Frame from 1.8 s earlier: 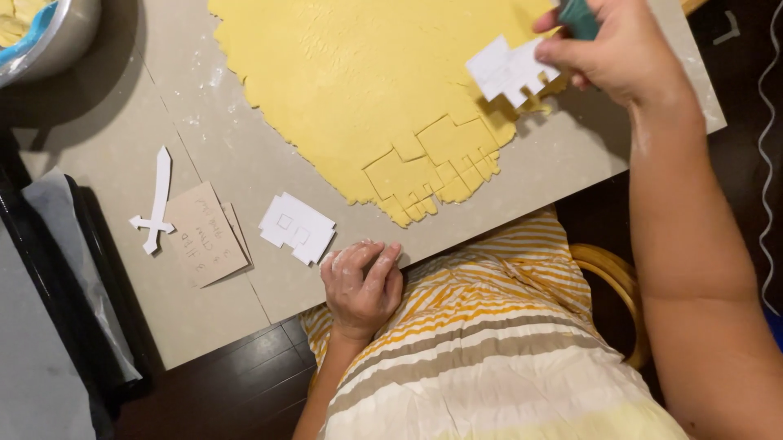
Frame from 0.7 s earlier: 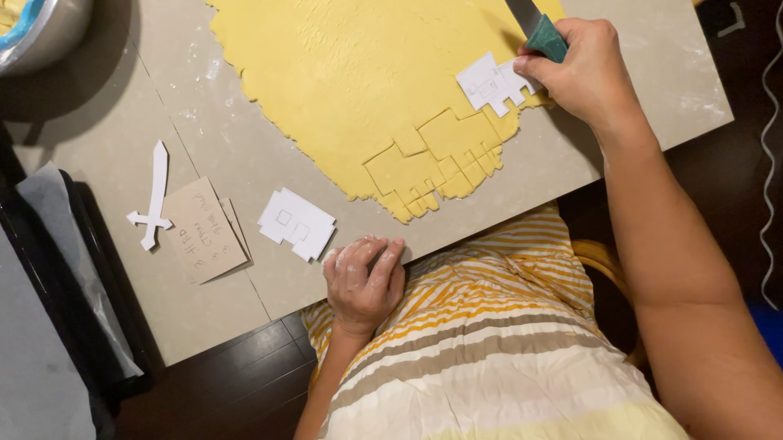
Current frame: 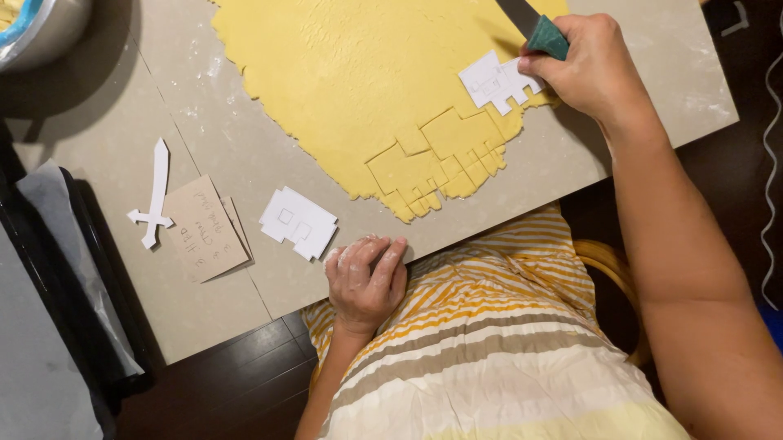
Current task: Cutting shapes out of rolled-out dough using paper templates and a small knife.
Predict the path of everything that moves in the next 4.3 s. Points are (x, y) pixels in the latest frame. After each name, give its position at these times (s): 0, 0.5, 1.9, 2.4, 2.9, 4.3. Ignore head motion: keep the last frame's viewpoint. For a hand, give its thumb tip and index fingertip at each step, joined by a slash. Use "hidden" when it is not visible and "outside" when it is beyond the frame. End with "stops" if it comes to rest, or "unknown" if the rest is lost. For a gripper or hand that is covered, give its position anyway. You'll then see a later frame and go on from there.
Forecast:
white paper animal template: (499, 81) (493, 82) (507, 91) (508, 100) (506, 106) (521, 95)
small knife with green handle: (542, 33) (530, 37) (589, 74) (592, 76) (590, 80) (671, 82)
left hand: (393, 254)/(401, 242) (414, 229)/(422, 205) (488, 114)/(507, 99) (488, 124)/(511, 105) (488, 127)/(518, 106) (503, 109)/(521, 103)
right hand: (522, 61)/(529, 52) (518, 66)/(542, 62) (592, 86)/(569, 88) (585, 96)/(563, 94) (587, 98)/(561, 101) (665, 98)/(653, 88)

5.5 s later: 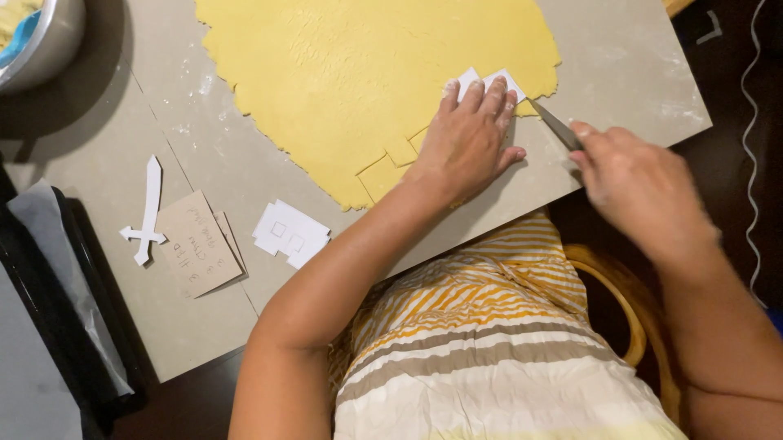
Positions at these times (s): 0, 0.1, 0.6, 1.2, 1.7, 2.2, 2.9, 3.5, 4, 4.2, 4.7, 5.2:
small knife with green handle: (575, 144) (608, 109) (541, 57) (545, 46) (539, 48) (553, 46) (530, 15) (505, 5) (500, 21) (498, 27) (493, 40) (492, 45)
left hand: (524, 153)/(508, 89) (532, 153)/(508, 89) (542, 161)/(507, 95) (538, 160)/(508, 98) (539, 161)/(508, 99) (539, 160)/(514, 94) (538, 160)/(513, 93) (541, 157)/(512, 95) stops
right hand: (578, 156)/(581, 126) (601, 127)/(603, 98) (556, 63)/(544, 47) (584, 33)/(564, 37) (578, 38)/(558, 39) (599, 37)/(561, 30) (581, 9)/(533, 13) (536, 24)/(519, 27) unknown

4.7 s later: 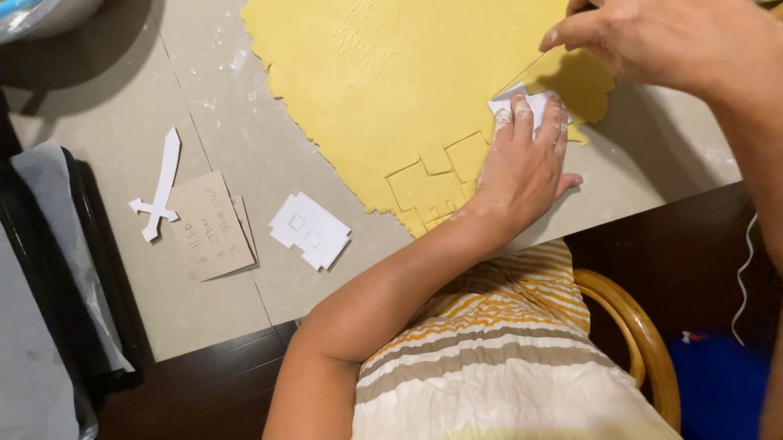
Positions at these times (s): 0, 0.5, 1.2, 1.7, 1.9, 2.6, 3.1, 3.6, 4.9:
white paper animal template: (524, 106) (525, 104) (561, 107) (540, 113) (540, 114) (543, 117) (543, 110) (548, 109) (549, 107)
small knife with green handle: (542, 55) (540, 59) (743, 41) (538, 157) (532, 155) (535, 165) (583, 150) (616, 120) (569, 171)
left hand: (578, 183)/(558, 111) (576, 179)/(559, 111) (530, 128)/(530, 125) (504, 113)/(534, 106) (499, 110)/(529, 105) (509, 114)/(540, 104) (518, 117)/(539, 104) (521, 120)/(540, 102) (518, 111)/(541, 101)
right hand: (589, 47)/(556, 36) (585, 56)/(551, 42) (738, 119)/(724, 100) (532, 169)/(539, 137) (527, 169)/(535, 140) (554, 193)/(552, 162) (592, 172)/(591, 151) (610, 127)/(602, 131) (572, 190)/(574, 165)

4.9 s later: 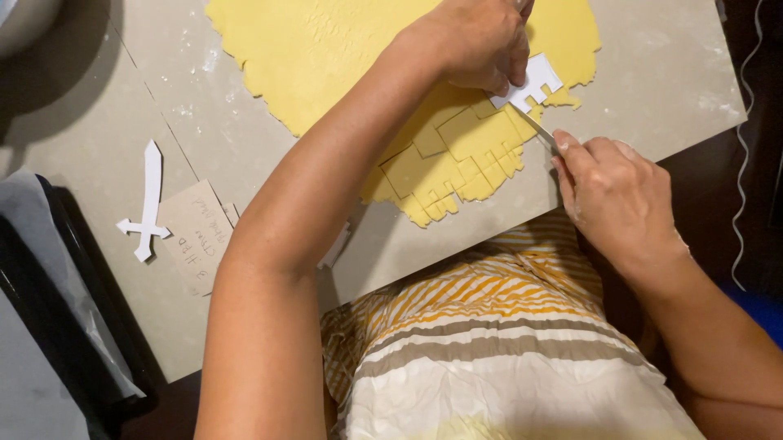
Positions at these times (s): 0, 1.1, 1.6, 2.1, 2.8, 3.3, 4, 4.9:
small knife with green handle: (553, 145) (649, 136) (662, 134) (641, 132) (648, 132) (650, 130) (658, 131) (684, 35)
left hand: (499, 90)/(521, 77) (521, 113)/(519, 93) (520, 115)/(519, 93) (518, 114)/(517, 94) (516, 115)/(514, 96) stops
right hand: (558, 164)/(557, 138) (577, 167)/(578, 140) (583, 164)/(586, 138) (574, 164)/(576, 139) (584, 158)/(585, 132) (592, 156)/(594, 130) (609, 149)/(611, 128) (638, 61)/(614, 64)

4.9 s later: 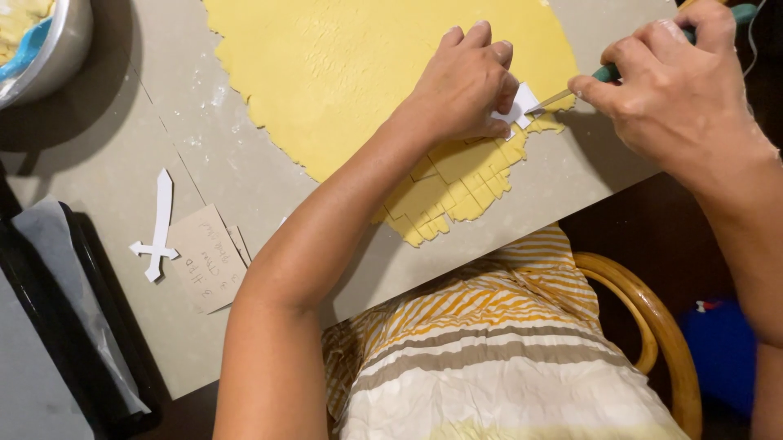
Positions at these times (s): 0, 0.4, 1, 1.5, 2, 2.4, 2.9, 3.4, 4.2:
white paper animal template: (519, 105) (518, 109) (519, 110) (520, 109) (517, 106) (522, 104) (516, 102) (515, 234) (407, 186)
small knife with green handle: (599, 77) (627, 77) (605, 79) (602, 88) (671, 94) (714, 133) (714, 133) (714, 133) (629, 107)
left hand: (500, 134)/(496, 116) (499, 120)/(502, 111) (500, 126)/(507, 112) (499, 125)/(510, 111) (491, 135)/(506, 105) (482, 129)/(511, 90) (484, 117)/(528, 71) (491, 249)/(516, 212) (382, 204)/(378, 173)
right hand: (612, 81)/(591, 85) (629, 91)/(603, 88) (601, 92)/(580, 92) (583, 106)/(574, 100) (652, 119)/(656, 97) (573, 118)/(583, 97) (540, 106)/(556, 96) (541, 227)/(543, 223) (618, 123)/(639, 101)

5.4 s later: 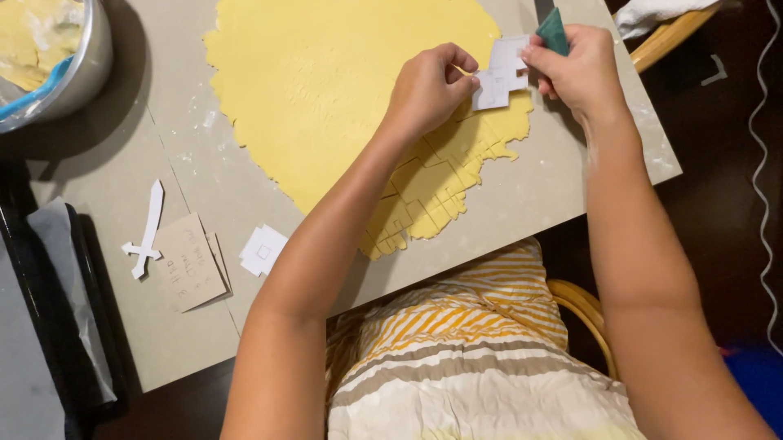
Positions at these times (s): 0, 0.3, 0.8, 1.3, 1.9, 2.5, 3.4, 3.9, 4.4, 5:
white paper animal template: (500, 73) (496, 79) (508, 66) (507, 96) (504, 101) (501, 68) (490, 65) (322, 163) (337, 163) (340, 165)
small knife with green handle: (551, 27) (524, 19) (593, 46) (581, 100) (596, 102) (545, 32) (544, 40) (587, 94) (623, 97) (621, 95)
left hand: (475, 79)/(470, 70) (476, 88)/(468, 88) (485, 49)/(494, 30) (516, 59)/(531, 43) (511, 72)/(517, 49) (478, 87)/(469, 85) (456, 81)/(457, 60) (283, 163)/(293, 138) (318, 160)/(318, 140) (334, 177)/(323, 146)
right hand: (525, 50)/(532, 50) (505, 46)/(510, 46) (560, 56)/(559, 57) (553, 113)/(555, 108) (561, 115)/(565, 108) (521, 55)/(524, 49) (521, 56)/(526, 55) (573, 95)/(578, 91) (615, 91)/(615, 86) (611, 93)/(612, 87)

